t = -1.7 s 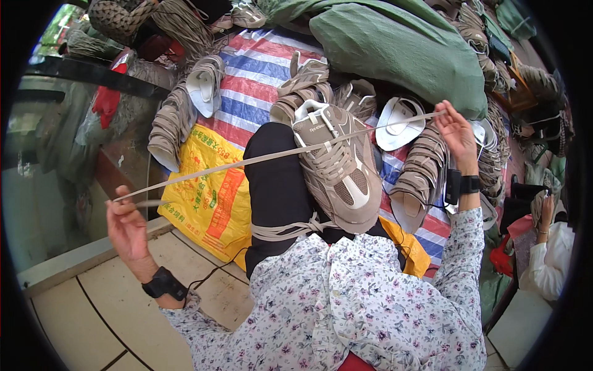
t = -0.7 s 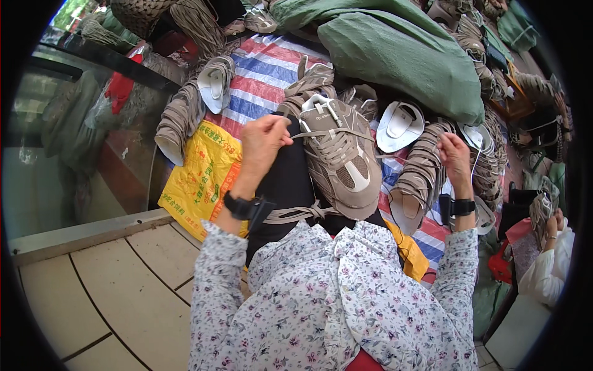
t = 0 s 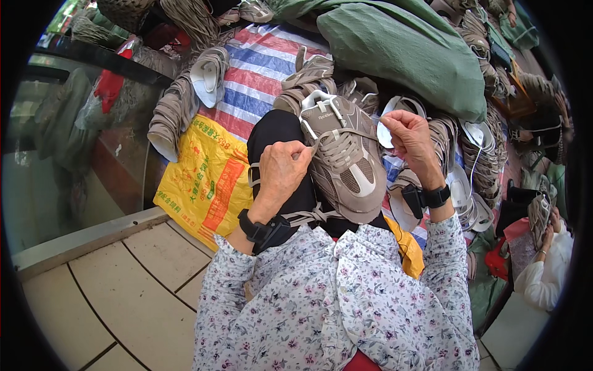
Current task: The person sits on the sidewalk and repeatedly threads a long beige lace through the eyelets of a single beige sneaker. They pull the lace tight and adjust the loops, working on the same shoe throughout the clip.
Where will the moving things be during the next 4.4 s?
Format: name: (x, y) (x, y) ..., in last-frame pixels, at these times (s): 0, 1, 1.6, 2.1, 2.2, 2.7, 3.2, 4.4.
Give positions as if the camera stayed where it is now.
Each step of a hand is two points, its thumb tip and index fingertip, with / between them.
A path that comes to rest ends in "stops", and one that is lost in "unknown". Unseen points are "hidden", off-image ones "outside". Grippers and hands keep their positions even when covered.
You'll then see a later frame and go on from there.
long beige shoelace: (336, 139) (337, 143) (335, 155) (339, 157) (340, 157) (346, 145) (342, 145) (347, 148)
left hand: (309, 147)/(301, 152) (312, 146)/(306, 150) (309, 148)/(304, 152) (318, 149)/(312, 154) (317, 149)/(312, 152) (329, 147)/(324, 142) (318, 148)/(316, 146) (337, 124)/(341, 115)
right hand: (385, 119)/(382, 121) (341, 120)/(339, 118) (329, 139)/(325, 138) (332, 145)/(334, 145) (330, 143)/(329, 141) (357, 100)/(357, 106) (374, 71)/(368, 76) (362, 123)/(360, 122)

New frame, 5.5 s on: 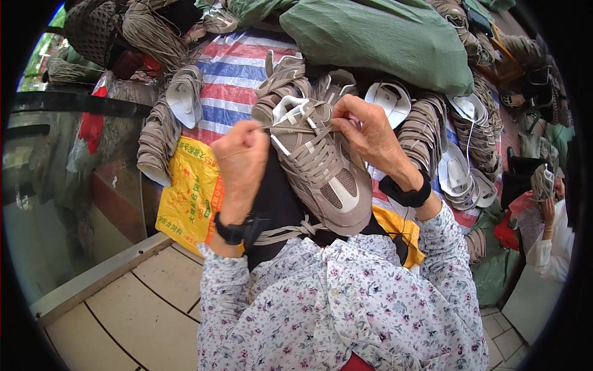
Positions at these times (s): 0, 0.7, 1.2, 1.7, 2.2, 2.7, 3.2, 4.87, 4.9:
long beige shoelace: (313, 145) (307, 137) (274, 126) (276, 186) (324, 147) (320, 155) (320, 157) (330, 153) (331, 153)
left hand: (254, 130)/(256, 127) (106, 220)/(108, 220) (62, 214)/(60, 196) (118, 326)/(97, 299) (274, 171)/(282, 163) (278, 160)/(284, 161) (282, 157)/(282, 161) (305, 127)/(305, 124) (307, 126)/(307, 123)
right hand: (337, 122)/(339, 120) (333, 137)/(322, 134) (323, 129)/(318, 124) (377, 111)/(362, 103) (496, 125)/(491, 115) (358, 118)/(356, 118) (335, 120)/(331, 119) (340, 101)/(341, 103) (336, 110)/(338, 113)

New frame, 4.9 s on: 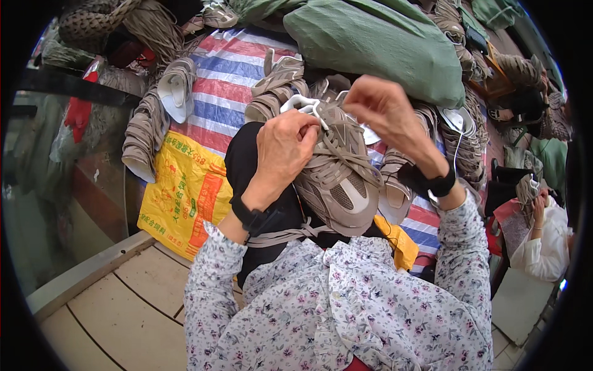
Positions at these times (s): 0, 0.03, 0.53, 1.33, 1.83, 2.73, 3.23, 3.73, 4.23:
long beige shoelace: (334, 156) (335, 156) (324, 158) (314, 140) (314, 139) (319, 146) (321, 153) (315, 147) (316, 155)
left hand: (311, 128)/(311, 124) (312, 127)/(312, 124) (312, 132)/(311, 129) (121, 169)/(121, 168) (126, 190)/(127, 190) (306, 164)/(301, 150) (293, 152)/(288, 153) (286, 145)/(288, 133) (292, 131)/(291, 118)
right hand: (350, 105)/(350, 107) (345, 113)/(346, 116) (335, 128)/(335, 129) (389, 69)/(391, 71) (418, 55)/(419, 57) (363, 111)/(359, 102) (340, 123)/(341, 117) (338, 86)/(336, 81) (324, 144)/(329, 137)

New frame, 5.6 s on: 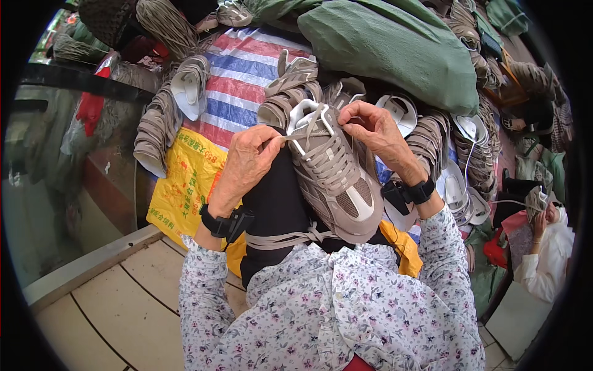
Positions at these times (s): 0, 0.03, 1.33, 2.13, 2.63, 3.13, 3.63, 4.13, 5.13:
long beige shoelace: (324, 152) (324, 152) (316, 151) (323, 144) (324, 147) (327, 159) (328, 163) (329, 171) (328, 155)
left hand: (280, 139)/(278, 141) (278, 140)/(277, 141) (95, 195)/(105, 201) (247, 172)/(251, 176) (288, 152)/(288, 155) (293, 155)/(291, 160) (295, 154)/(292, 157) (293, 155)/(291, 157) (296, 153)/(293, 147)
right hand: (347, 128)/(341, 124) (347, 128)/(341, 124) (431, 111)/(431, 113) (500, 121)/(497, 116) (397, 137)/(392, 129) (332, 148)/(333, 144) (313, 144)/(307, 141) (311, 149)/(310, 147) (333, 130)/(330, 124)

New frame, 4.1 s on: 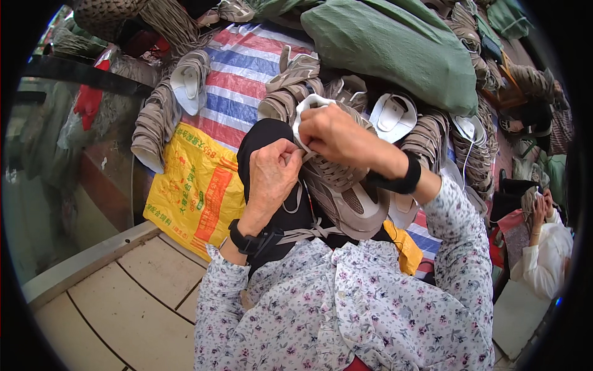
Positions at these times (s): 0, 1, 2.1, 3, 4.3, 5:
long beige shoelace: (334, 167) (333, 150) (335, 147) (333, 155) (336, 139) (337, 134)
left hand: (297, 150)/(295, 152) (301, 147)/(298, 141) (309, 166)/(306, 165) (310, 157)/(306, 151) (309, 147)/(302, 145) (305, 145)/(298, 145)
right hand: (316, 143)/(315, 141) (340, 125)/(336, 119) (380, 76)/(371, 70) (351, 146)/(346, 137) (384, 125)/(378, 126) (398, 112)/(397, 115)

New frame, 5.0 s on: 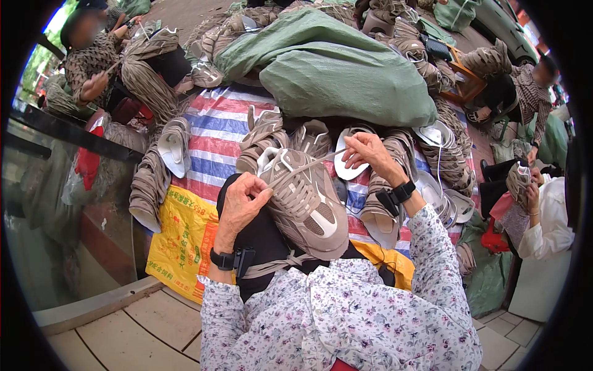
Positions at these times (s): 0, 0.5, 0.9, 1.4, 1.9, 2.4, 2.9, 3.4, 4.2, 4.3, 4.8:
long beige shoelace: (296, 176) (303, 174) (308, 181) (298, 189) (298, 191) (297, 190) (296, 190) (290, 178) (286, 174) stops
left hand: (269, 190)/(264, 192) (277, 171)/(276, 166) (287, 169)/(285, 165) (290, 170)/(288, 164) (291, 171)/(290, 164) (293, 173)/(292, 170) (289, 169)/(287, 170) (200, 174)/(201, 174) (174, 234)/(174, 237) (175, 233)/(176, 236) (176, 226)/(174, 225)
right hand: (347, 143)/(349, 146) (391, 117)/(390, 115) (434, 115)/(432, 112) (307, 165)/(304, 164) (307, 160)/(302, 160) (300, 162)/(303, 158) (306, 173)/(307, 169) (301, 166)/(303, 164) (309, 154)/(306, 153) (317, 155)/(314, 155) (333, 173)/(328, 171)

